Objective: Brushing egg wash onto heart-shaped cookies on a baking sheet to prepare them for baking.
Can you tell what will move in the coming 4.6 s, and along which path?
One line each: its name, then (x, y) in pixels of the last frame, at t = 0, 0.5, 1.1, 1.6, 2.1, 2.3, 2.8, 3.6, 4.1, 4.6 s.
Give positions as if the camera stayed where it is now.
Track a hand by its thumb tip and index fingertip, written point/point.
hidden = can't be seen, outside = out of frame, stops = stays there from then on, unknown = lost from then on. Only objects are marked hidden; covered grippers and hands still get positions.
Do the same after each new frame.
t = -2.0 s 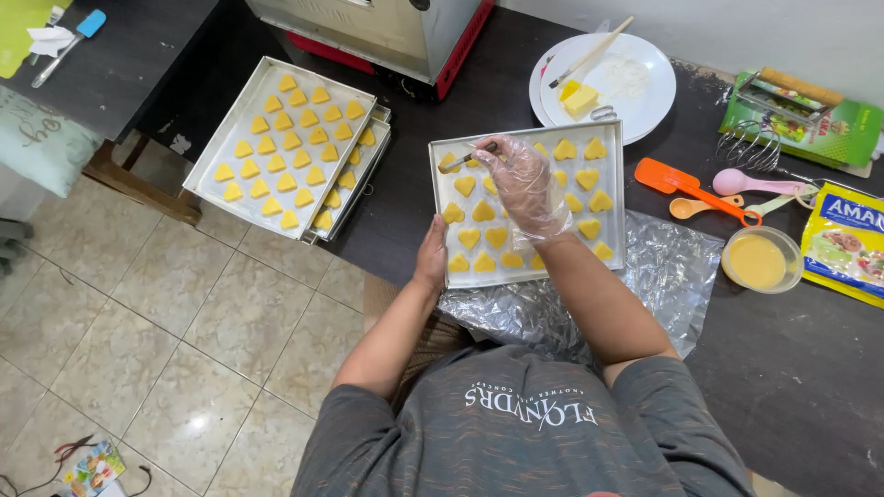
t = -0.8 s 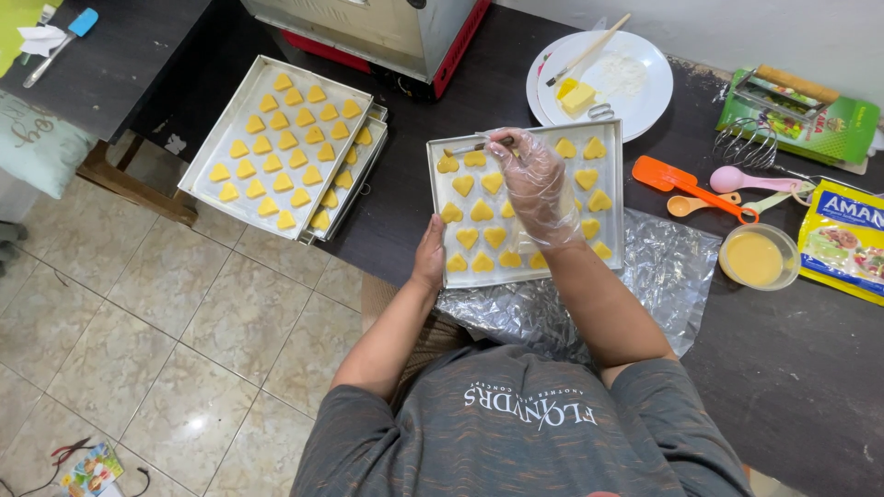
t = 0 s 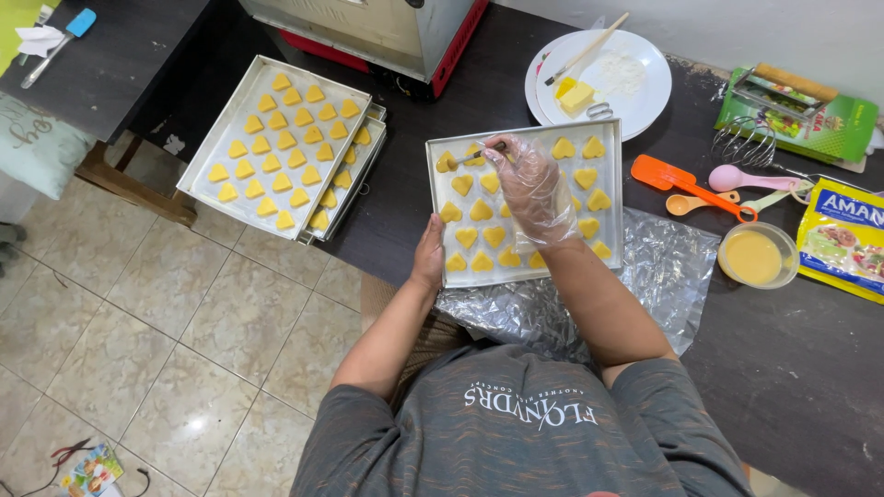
small egg-wash brush with dark handle: (483, 153) (497, 141) outside outside (859, 265) (845, 266) (824, 265) (822, 262) (827, 261) (840, 264)
right hand: (484, 150)/(485, 148) (502, 136)/(509, 131) outside outside (877, 262)/outside (864, 262)/(867, 267) (841, 261)/(839, 260) (841, 252)/(844, 263) (851, 253)/(848, 265) (857, 263)/(855, 261)

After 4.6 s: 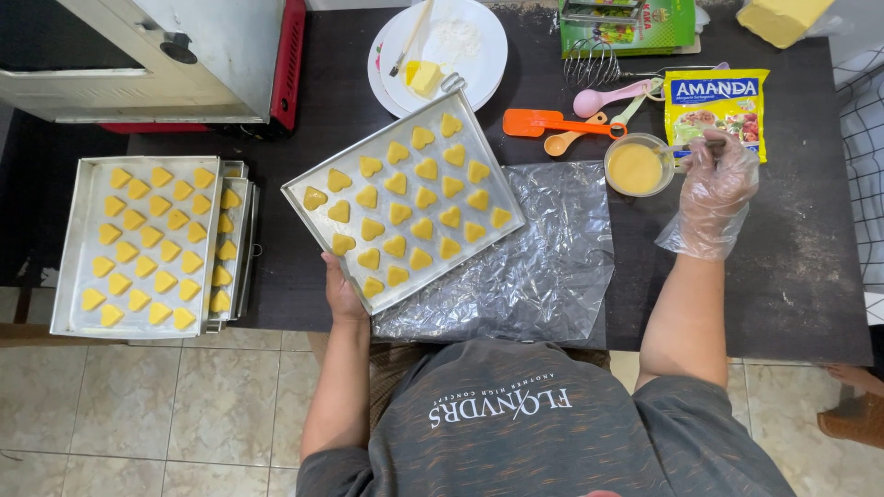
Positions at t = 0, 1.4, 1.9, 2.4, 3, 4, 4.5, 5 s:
small egg-wash brush with dark handle: (693, 146) (701, 154) (706, 121) (508, 102) (348, 159) (343, 167) (350, 155) (344, 169)
right hand: (706, 139)/(704, 138) (713, 141)/(706, 141) (733, 114)/(741, 113) (531, 90)/(541, 81) (352, 151)/(361, 138) (343, 164)/(346, 154) (353, 149)/(355, 143) (349, 163)/(350, 153)

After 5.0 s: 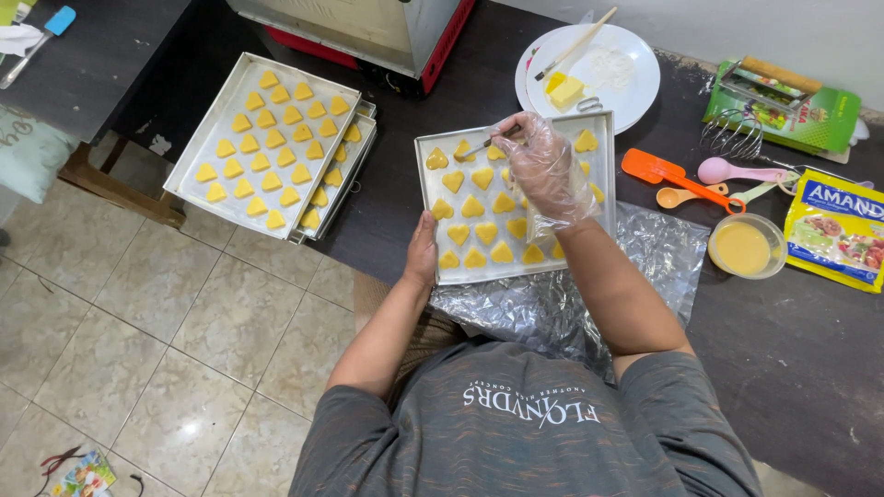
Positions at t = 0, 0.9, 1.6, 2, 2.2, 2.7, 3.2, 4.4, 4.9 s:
small egg-wash brush with dark handle: (489, 142) (505, 133) (495, 130) (538, 105) (613, 89) (863, 149) (876, 237) (808, 240) (820, 240)
right hand: (495, 139)/(502, 130) (507, 127)/(514, 123) (498, 126)/(506, 121) (551, 107)/(559, 88) (632, 90)/(650, 70) outside outside (824, 241)/(824, 239) (840, 230)/(835, 240)

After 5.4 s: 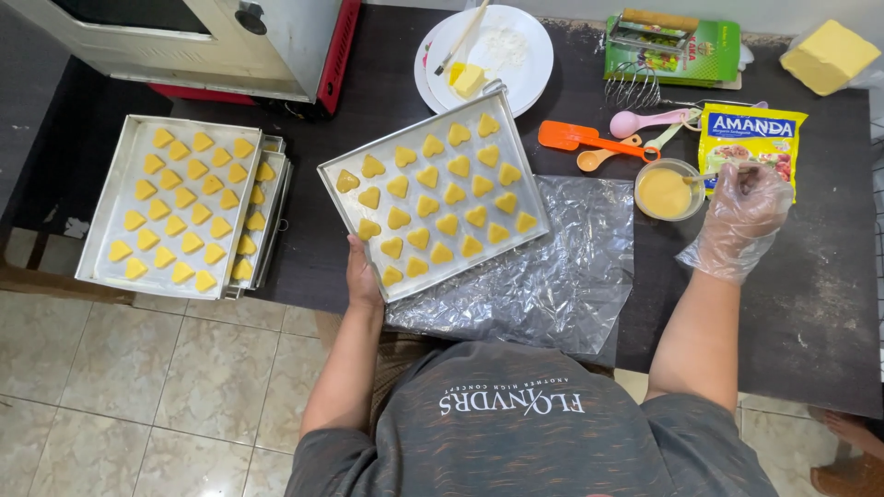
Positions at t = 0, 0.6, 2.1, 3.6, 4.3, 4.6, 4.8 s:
small egg-wash brush with dark handle: (718, 175) (727, 176) (735, 138) (418, 144) (420, 132) (423, 129) (420, 140)
right hand: (742, 163)/(737, 177) (754, 165)/(740, 171) (780, 139)/(772, 134) (420, 132)/(422, 122) (419, 122)/(424, 117) (427, 119)/(430, 115) (422, 133)/(426, 122)

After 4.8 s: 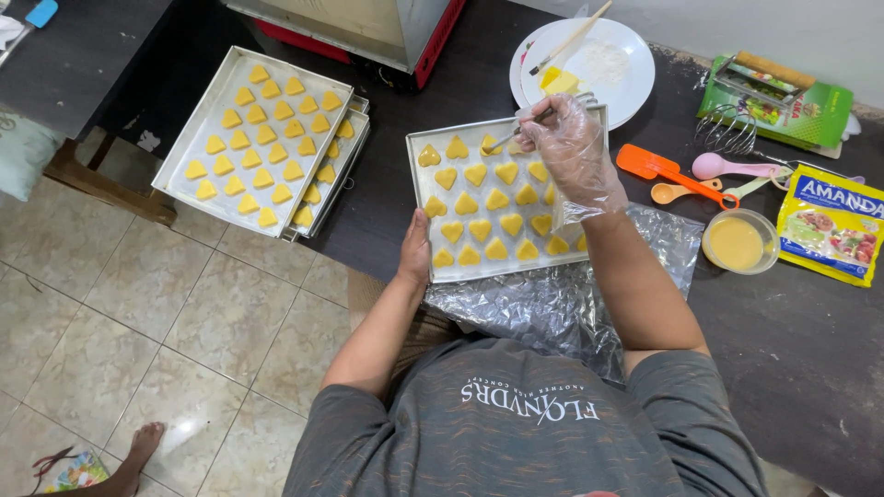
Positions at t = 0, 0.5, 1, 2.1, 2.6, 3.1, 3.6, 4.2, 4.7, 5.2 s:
small egg-wash brush with dark handle: (519, 130) (527, 129) (520, 129) (659, 84) (875, 212) (811, 239) (810, 238) (808, 235) (806, 233) (849, 217)
right hand: (524, 124)/(531, 114) (534, 124)/(540, 112) (523, 121)/(530, 112) (677, 73)/(698, 55) outside (824, 228)/(834, 235) (821, 229)/(823, 234) (834, 220)/(842, 230) (831, 217)/(828, 233) (869, 211)/(875, 213)

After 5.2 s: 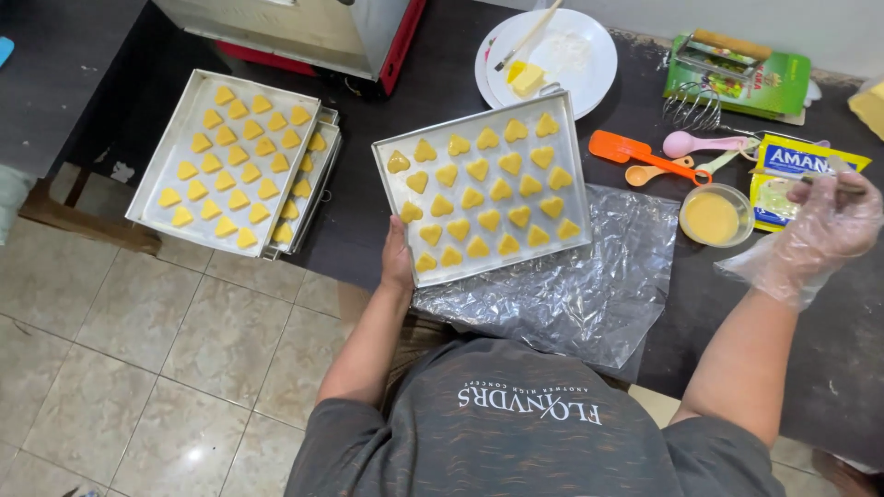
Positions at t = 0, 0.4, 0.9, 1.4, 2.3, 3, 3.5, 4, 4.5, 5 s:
small egg-wash brush with dark handle: (812, 181) (696, 120) (527, 120) (513, 125) (515, 126) (521, 124) (515, 120) (626, 82) (844, 173) (818, 207)
right hand: (830, 173)/(836, 174) (717, 117)/(730, 114) (535, 116)/(545, 103) (520, 119)/(523, 110) (524, 119)/(530, 108) (529, 120)/(536, 107) (521, 116)/(527, 104) (649, 74)/(658, 59) outside/(883, 169) (827, 200)/(841, 205)

